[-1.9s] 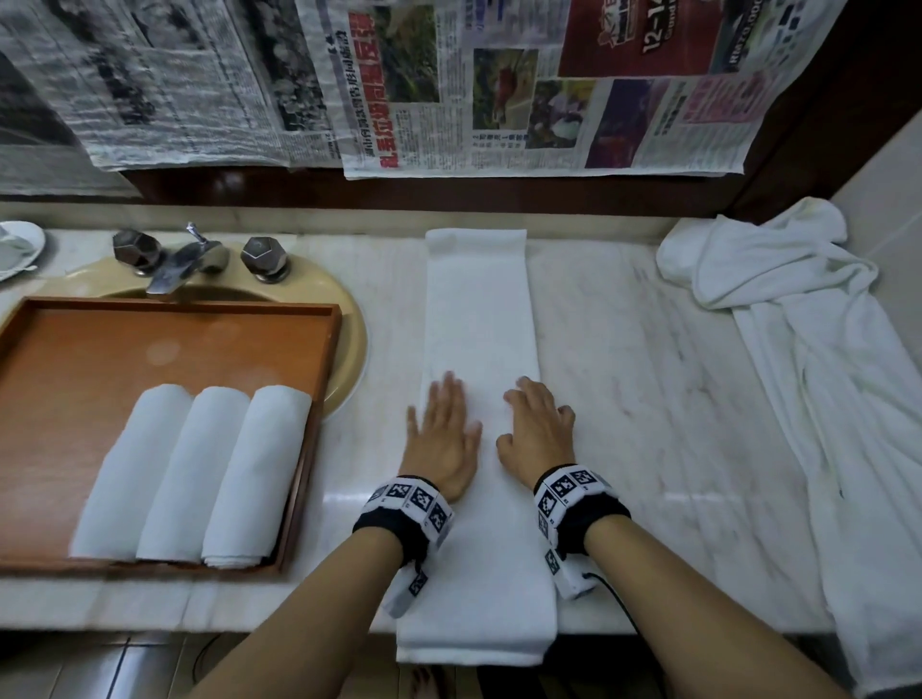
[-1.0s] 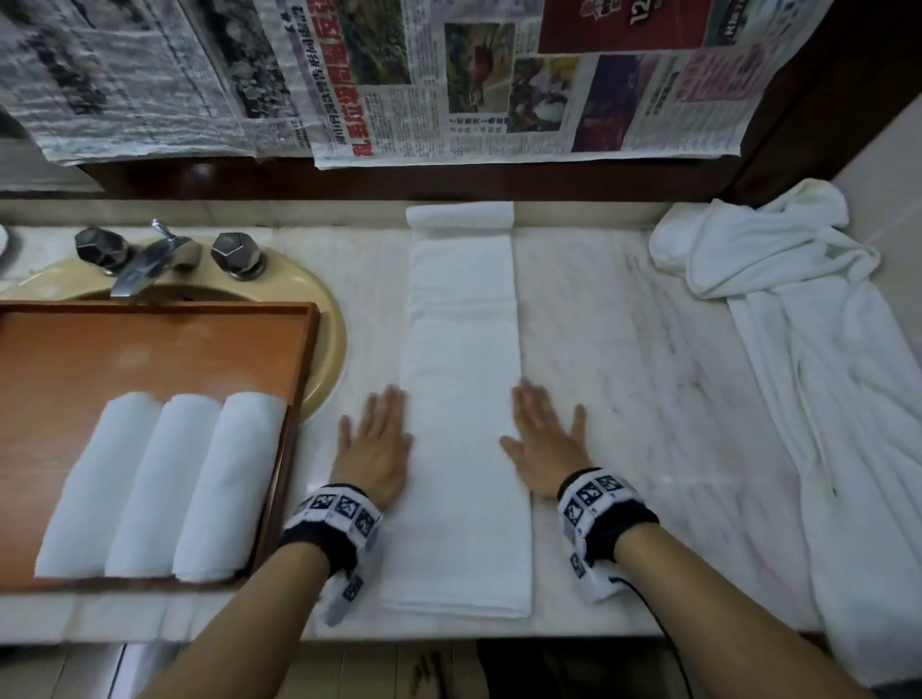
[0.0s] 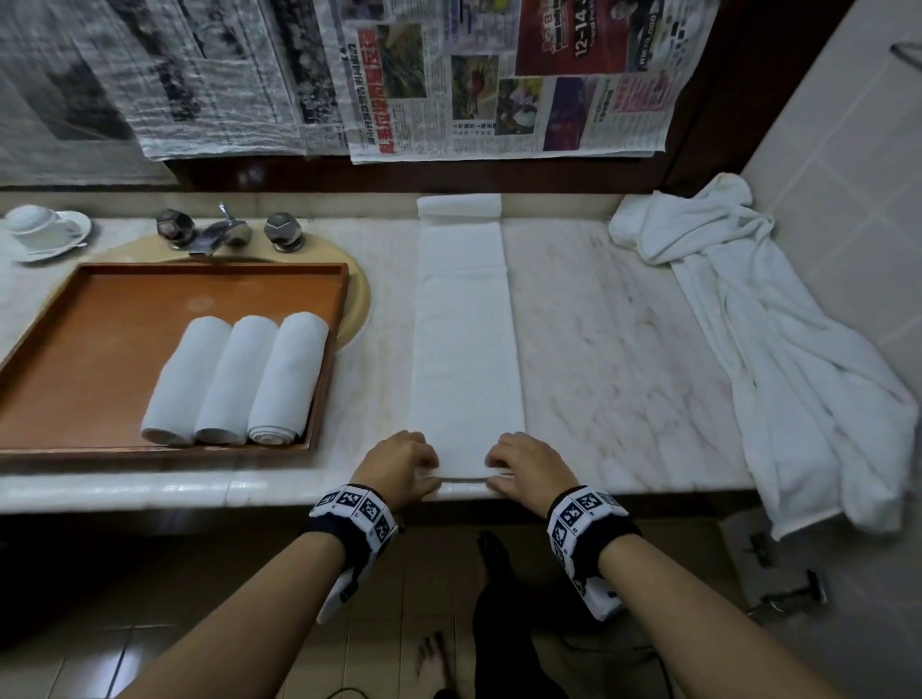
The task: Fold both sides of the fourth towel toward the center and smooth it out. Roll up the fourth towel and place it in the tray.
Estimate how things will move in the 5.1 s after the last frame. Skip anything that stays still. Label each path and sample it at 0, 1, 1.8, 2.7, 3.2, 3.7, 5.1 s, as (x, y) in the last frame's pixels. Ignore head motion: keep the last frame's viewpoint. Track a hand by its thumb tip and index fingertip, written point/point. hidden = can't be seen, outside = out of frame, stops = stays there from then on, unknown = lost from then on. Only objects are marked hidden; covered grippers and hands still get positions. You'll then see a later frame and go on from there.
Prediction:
left hand: (440, 476)/(436, 464) (420, 449)/(424, 444) (425, 459)/(420, 465) (427, 439)/(426, 431) (425, 431)/(432, 435) (440, 437)/(435, 436) (437, 434)/(446, 429)
right hand: (488, 477)/(488, 465) (521, 451)/(513, 453) (498, 453)/(505, 451) (514, 439)/(506, 437) (517, 433)/(507, 437) (503, 477)/(504, 462) (506, 434)/(496, 432)

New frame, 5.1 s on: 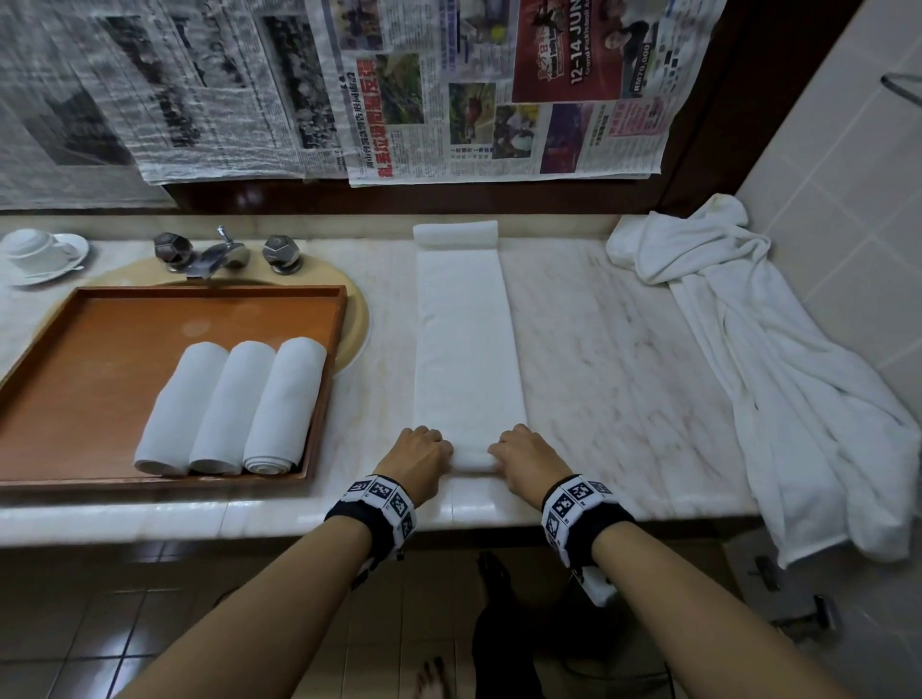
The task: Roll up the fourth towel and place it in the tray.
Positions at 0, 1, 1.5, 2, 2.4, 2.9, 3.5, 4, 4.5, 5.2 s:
white hand towel: (467, 352) (468, 350) (468, 357) (468, 356) (468, 356) (468, 357) (470, 358) (468, 366) (466, 371) (465, 376)
left hand: (436, 460)/(445, 455) (447, 462)/(449, 452) (438, 452)/(452, 446) (452, 477)/(457, 475) (461, 449)/(464, 447) (448, 456)/(463, 448) (457, 463)/(473, 443) (452, 459)/(461, 456) (448, 484)/(465, 453) (448, 477)/(467, 449)
right hand: (506, 461)/(496, 457) (505, 492)/(496, 471) (501, 452)/(485, 445) (495, 450)/(484, 447) (501, 460)/(481, 443) (502, 459)/(482, 440) (498, 477)/(483, 447) (493, 495)/(481, 450) (491, 464)/(472, 431) (491, 455)/(472, 431)

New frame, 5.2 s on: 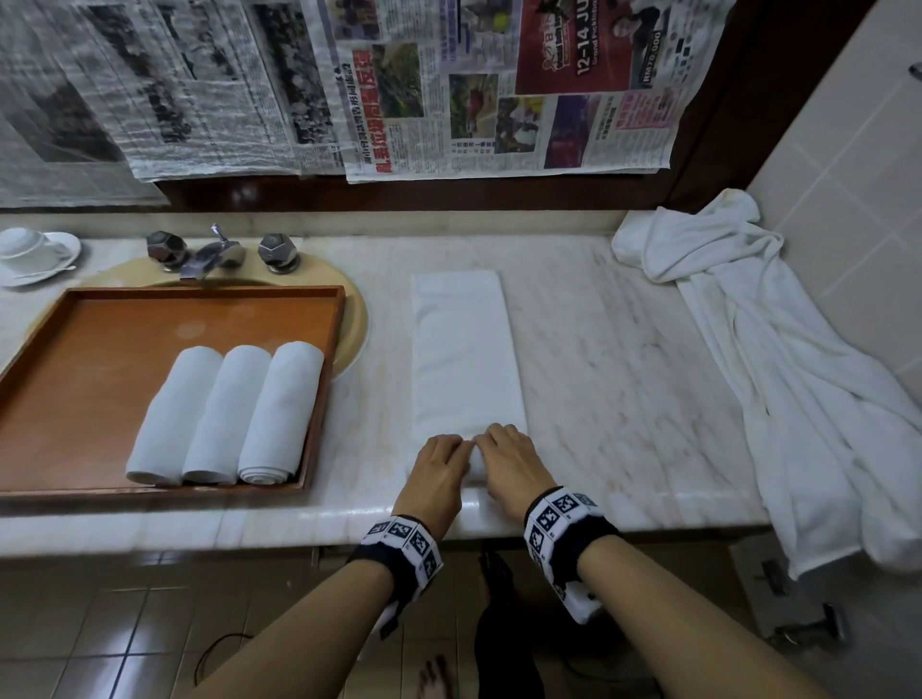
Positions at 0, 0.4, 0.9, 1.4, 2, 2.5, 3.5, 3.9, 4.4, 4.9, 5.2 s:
white hand towel: (467, 380) (466, 376) (465, 383) (467, 389) (470, 394) (473, 407) (469, 414) (469, 416) (467, 402) (470, 384) (471, 374)
left hand: (449, 485)/(469, 456) (446, 467)/(466, 434) (452, 458)/(468, 439) (456, 442)/(466, 435) (448, 453)/(463, 441) (453, 474)/(469, 448) (453, 461)/(467, 435) (450, 443)/(463, 426) (450, 451)/(455, 392) (462, 420)/(456, 373) (480, 399)/(459, 351)
right hand: (493, 463)/(474, 437) (499, 468)/(476, 439) (501, 463)/(478, 444) (499, 476)/(477, 440) (502, 480)/(485, 440) (491, 458)/(482, 445) (500, 457)/(475, 435) (498, 472)/(485, 428) (487, 434)/(477, 403) (489, 418)/(478, 357) (485, 409)/(476, 344)

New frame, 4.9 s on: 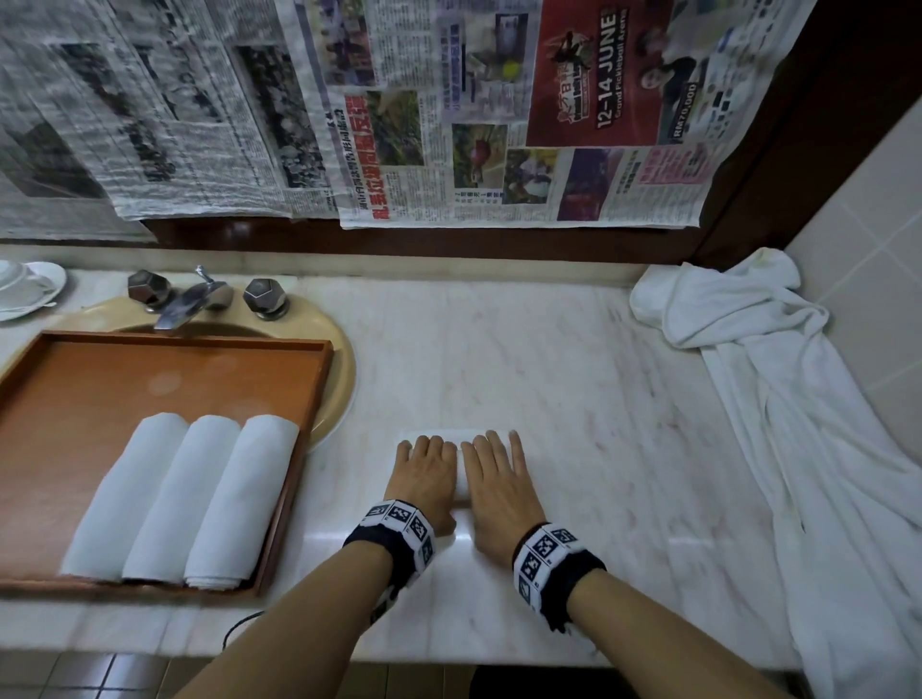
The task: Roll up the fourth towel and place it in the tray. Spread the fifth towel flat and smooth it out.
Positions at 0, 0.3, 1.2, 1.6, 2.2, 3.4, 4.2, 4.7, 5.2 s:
white hand towel: (460, 467) (463, 450) (320, 397) (15, 438) (55, 498) hidden hidden hidden hidden
white hand towel: (857, 476) (857, 476) (857, 476) (857, 476) (857, 476) (857, 476) (826, 526) (685, 248) (588, 162)
left hand: (448, 508)/(445, 451) (469, 485)/(451, 424) (325, 441)/(324, 381) (101, 415)/(85, 435) (99, 460)/(85, 483) (655, 456)/(664, 458) outside unknown
right hand: (477, 510)/(470, 438) (474, 496)/(470, 416) (313, 440)/(337, 375) (198, 454)/(282, 404) (221, 478)/(302, 444) (707, 501)/(709, 484) outside unknown

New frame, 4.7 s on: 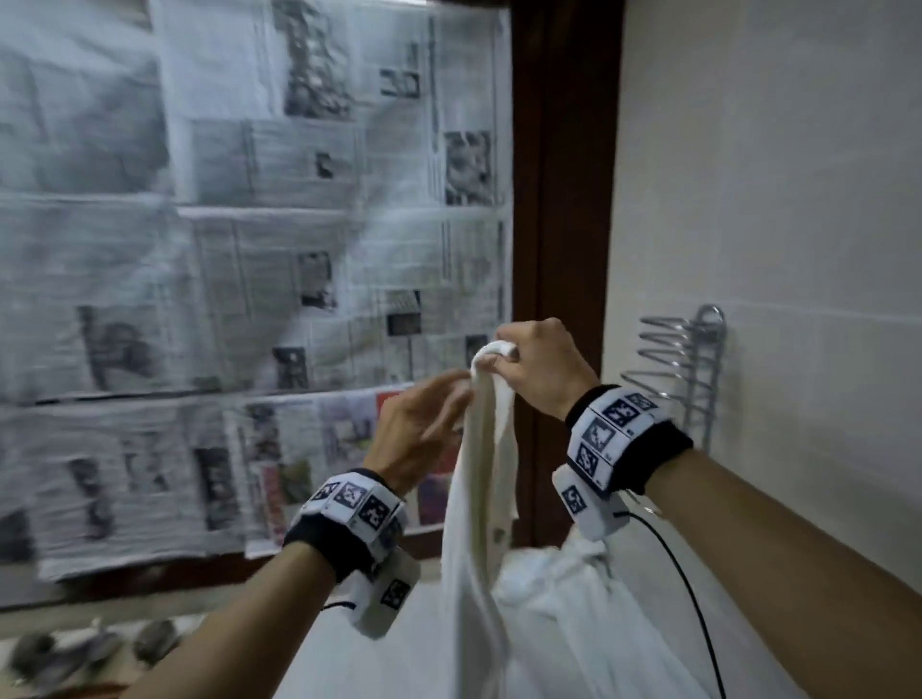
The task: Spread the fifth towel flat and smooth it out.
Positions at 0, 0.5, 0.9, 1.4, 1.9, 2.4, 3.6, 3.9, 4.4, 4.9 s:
white hand towel: (480, 540) (384, 500) (355, 506) (377, 497) (361, 495) (367, 667) outside outside outside outside
left hand: (472, 396)/(471, 380) (394, 369)/(375, 382) (269, 355)/(277, 353) (239, 309)/(237, 302) (151, 152)/(160, 169) (264, 444)/(265, 453) outside outside outside outside
right hand: (480, 358)/(501, 367) (399, 296)/(424, 301) (419, 318)/(438, 315) (485, 262)/(511, 291) (512, 164)/(514, 193) (461, 426)/(461, 439) outside outside outside outside

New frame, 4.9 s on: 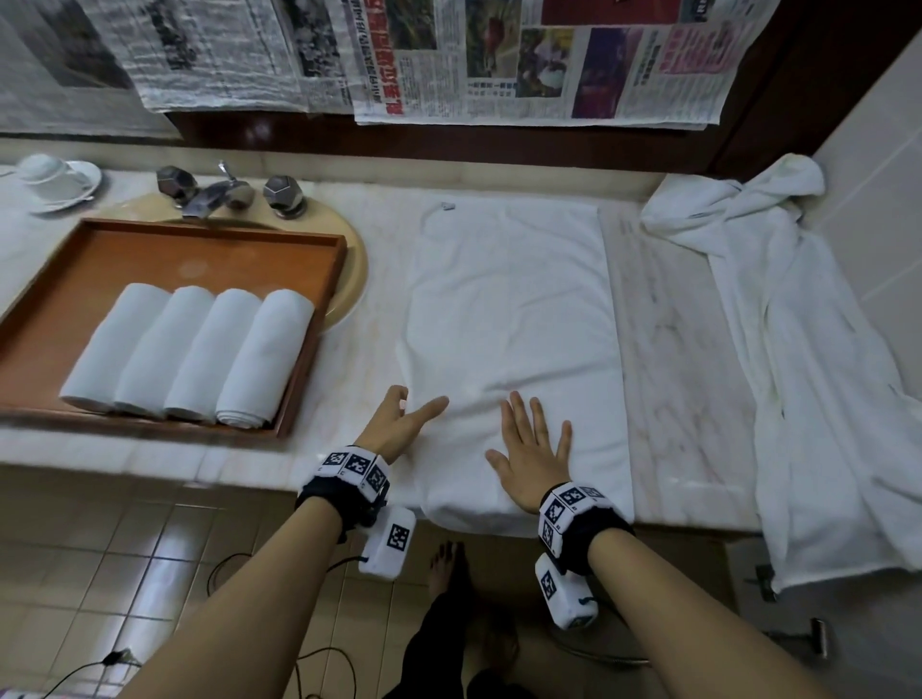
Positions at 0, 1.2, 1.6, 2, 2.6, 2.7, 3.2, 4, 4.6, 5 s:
white hand towel: (516, 360) (507, 356) (505, 350) (508, 354) (511, 327) (512, 327) (512, 324) (505, 319) (504, 341) (503, 349)
left hand: (445, 400)/(417, 397) (490, 380)/(474, 350) (489, 339)/(475, 316) (474, 309)/(457, 288) (508, 256)/(495, 240) (495, 249)/(482, 235) (471, 216)/(449, 213) (454, 217)/(444, 199) (440, 281)/(425, 259) (437, 310)/(424, 285)
right hand: (490, 448)/(507, 403) (527, 393)/(537, 357) (526, 361)/(539, 328) (536, 333)/(557, 304) (529, 270)/(543, 244) (538, 267)/(552, 243) (558, 241)/(578, 222) (568, 229)/(579, 208) (571, 288)/(593, 264) (566, 319)/(585, 291)

